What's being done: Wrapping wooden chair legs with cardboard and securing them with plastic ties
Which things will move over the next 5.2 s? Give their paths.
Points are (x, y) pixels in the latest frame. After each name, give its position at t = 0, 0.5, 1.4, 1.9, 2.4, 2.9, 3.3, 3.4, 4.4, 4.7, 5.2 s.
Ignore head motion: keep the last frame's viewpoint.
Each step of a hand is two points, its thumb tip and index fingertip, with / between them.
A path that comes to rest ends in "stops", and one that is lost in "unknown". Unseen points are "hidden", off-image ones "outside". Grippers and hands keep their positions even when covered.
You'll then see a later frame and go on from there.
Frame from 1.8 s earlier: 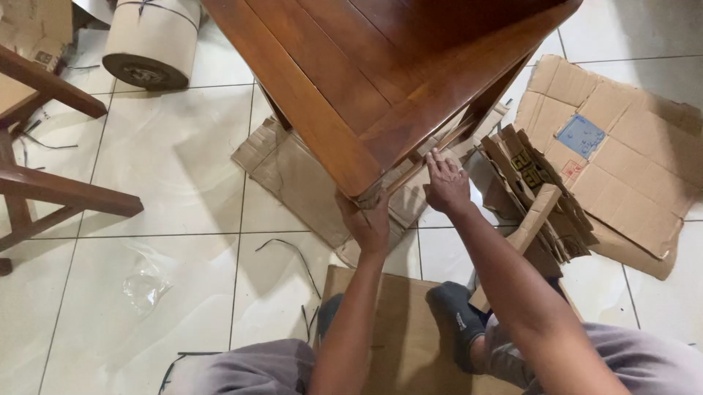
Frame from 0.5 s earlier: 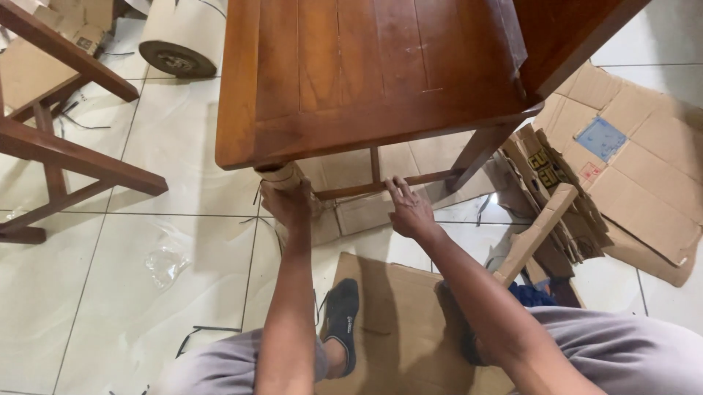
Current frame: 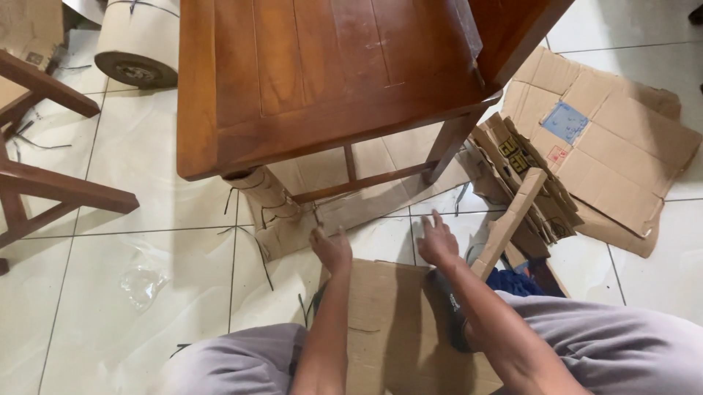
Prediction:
folded cardboard strip: (509, 224) (509, 224) (509, 224) (509, 224) (509, 224) (510, 216) (507, 217) (506, 218) (452, 201) (403, 205) (366, 227)
black plastic tie: (460, 197) (465, 196) (395, 228) (400, 238) (428, 240) (489, 235) (489, 239) (487, 239) (464, 238) (431, 242) (390, 230)
left hand: (341, 225)/(322, 225) (396, 246)/(393, 237) (397, 238)/(399, 237) (401, 236)/(397, 231) (426, 236)/(422, 233) (454, 233)/(450, 225) (461, 240)/(459, 233) (461, 240)/(459, 233) (450, 220)/(434, 204) (428, 222)/(411, 214) (361, 220)/(360, 219)
right hand: (418, 241)/(423, 218) (449, 225)/(453, 208) (401, 265)/(398, 260) (420, 245)/(416, 257) (428, 251)/(429, 250) (473, 250)/(476, 249) (493, 250)/(503, 259) (493, 249)/(506, 259) (427, 257)/(453, 256) (405, 268)/(428, 258) (385, 253)/(393, 241)

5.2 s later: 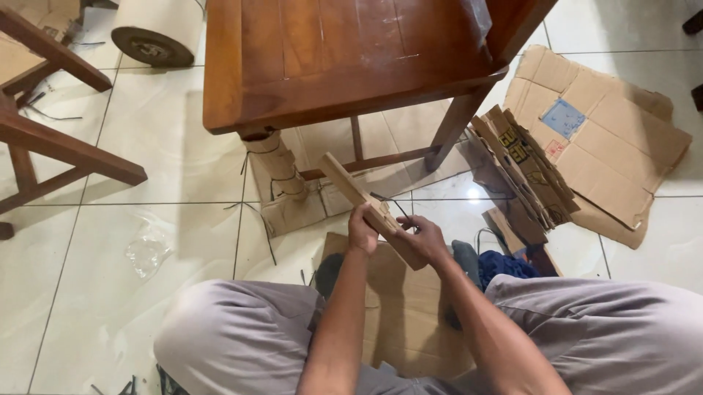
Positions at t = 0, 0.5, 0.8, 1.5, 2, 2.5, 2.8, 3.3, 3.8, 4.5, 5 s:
folded cardboard strip: (371, 211) (362, 197) (359, 185) (365, 180) (365, 175) (375, 178) (374, 178) (373, 182) (374, 178) (370, 164) (368, 164)
black plastic tie: (398, 208) (378, 178) (386, 165) (384, 152) (381, 149) (383, 156) (385, 159) (388, 169) (390, 173) (382, 145) (370, 154)
left hand: (368, 200)/(368, 199) (368, 202)/(359, 198) (352, 180)/(347, 184) (354, 180)/(352, 188) (364, 177)/(346, 168) (355, 197)/(342, 185) (347, 195)/(345, 177) (353, 196)/(355, 182) (340, 195)/(340, 187) (337, 176)/(335, 160) (343, 181)/(340, 157)
right hand: (390, 234)/(398, 223) (399, 198)/(401, 190) (391, 185)/(394, 172) (395, 176)/(400, 163) (391, 172)/(396, 162) (395, 177)/(398, 169) (397, 180)/(399, 175) (396, 189)/(396, 180) (398, 183)/(399, 177) (396, 163)/(398, 153) (393, 171)/(384, 154)

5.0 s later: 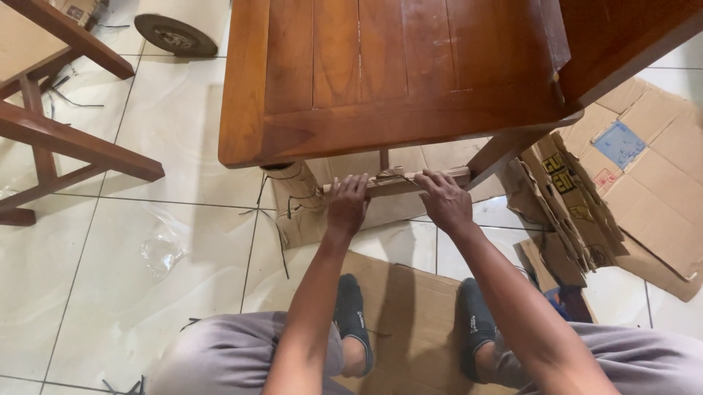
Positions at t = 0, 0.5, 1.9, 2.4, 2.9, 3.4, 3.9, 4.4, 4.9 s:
folded cardboard strip: (395, 183) (395, 187) (393, 194) (396, 194) (409, 196) stops
black plastic tie: (400, 176) (394, 180) (398, 186) (404, 188) (458, 222) (497, 233) (508, 232) (493, 226) (503, 240)
left hand: (368, 199)/(367, 175) (362, 192)/(364, 183) (372, 203)/(362, 197) (371, 205)/(367, 186) (458, 235)/(453, 238) (498, 236)/(497, 233) (503, 218)/(500, 216) (475, 197)/(474, 195) (502, 221)/(500, 210)
right hand: (424, 196)/(416, 178) (417, 192)/(414, 187) (409, 203)/(409, 191) (415, 211)/(412, 195) (458, 237)/(463, 234) (495, 249)/(489, 248) (516, 250)/(505, 245) (549, 257)/(544, 256) (505, 231)/(506, 227)

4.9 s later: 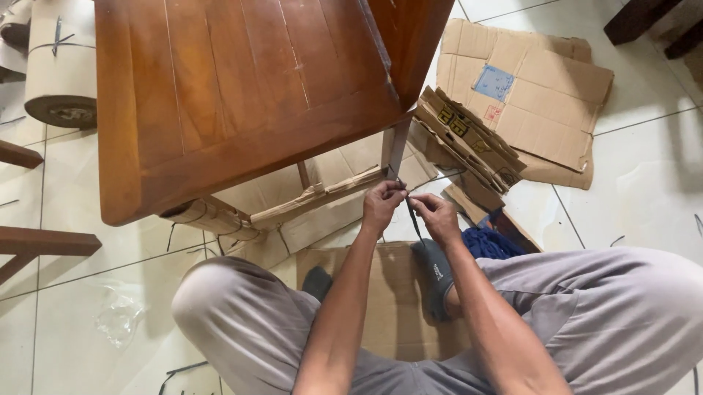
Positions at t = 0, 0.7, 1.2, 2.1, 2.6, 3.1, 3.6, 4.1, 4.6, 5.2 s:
black plastic tie: (411, 211) (412, 203) (410, 204) (425, 228) (401, 214) (403, 214) (399, 204) (397, 200) (395, 204) (390, 204)
left hand: (406, 194)/(402, 184) (410, 203)/(409, 199) (407, 204)/(407, 200) (360, 184)/(361, 183) (385, 193)/(385, 192) (390, 203)/(389, 201) (363, 188)/(362, 175) (363, 183)/(362, 169) (388, 190)/(389, 192) (389, 199)/(386, 200)
right hand: (409, 203)/(409, 198) (415, 202)/(412, 200) (413, 205)/(410, 203) (457, 219)/(457, 218) (416, 206)/(418, 203) (409, 196)/(406, 198) (394, 204)/(394, 207) (395, 193)/(394, 196) (392, 197)/(392, 197) (384, 204)/(386, 203)

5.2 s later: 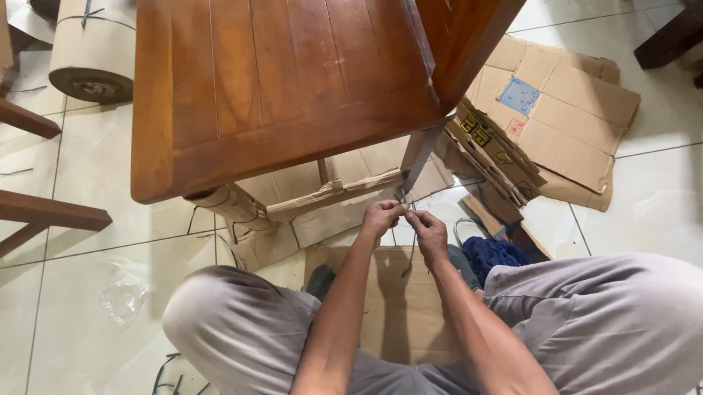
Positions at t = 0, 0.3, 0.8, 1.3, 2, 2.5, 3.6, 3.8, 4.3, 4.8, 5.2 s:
black plastic tie: (409, 213) (409, 213) (407, 214) (413, 217) (400, 221) (410, 226) (390, 204) (385, 198) stops
left hand: (408, 208)/(404, 209) (405, 203)/(401, 205) (389, 193)/(387, 192) (387, 191)/(384, 189) (398, 204)/(394, 203) (381, 203)/(379, 202) (379, 186)/(380, 176) (379, 186)/(379, 175) (376, 193)/(379, 178) (377, 191)/(380, 181) (382, 182)/(381, 184)
right hand: (404, 213)/(405, 211) (412, 211)/(412, 213) (414, 217)/(413, 224) (431, 224)/(435, 225) (401, 222)/(403, 213) (426, 220)/(426, 221) (389, 185)/(392, 186) (387, 180)/(390, 182) (383, 179)/(385, 182) (393, 197)/(387, 196) (385, 194)/(381, 190)

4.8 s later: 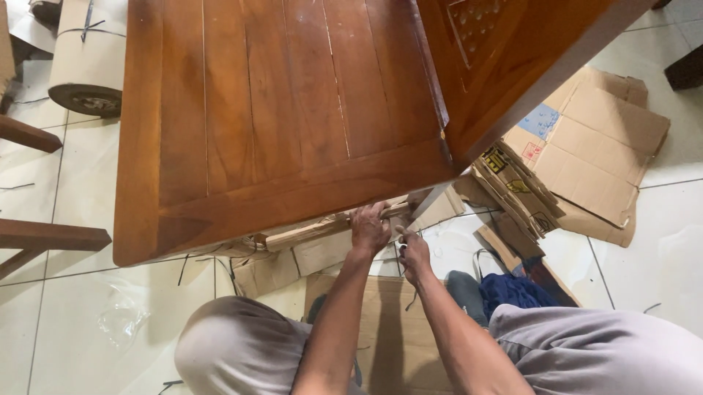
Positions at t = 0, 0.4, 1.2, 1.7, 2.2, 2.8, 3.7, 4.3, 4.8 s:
black plastic tie: (395, 233) (397, 228) (395, 226) (396, 225) (399, 222) (400, 220) (403, 215) stops
left hand: (387, 221)/(390, 211) (392, 213)/(390, 214) (385, 209)/(382, 215) (397, 199)/(385, 203) (395, 201)/(393, 200) (402, 211)/(401, 208) stops
right hand: (403, 230)/(397, 227) (394, 225)/(391, 220) (401, 215)/(403, 213) (401, 218)/(401, 217) (403, 224)/(402, 229) (402, 229)/(403, 221) (403, 221)/(404, 219) stops

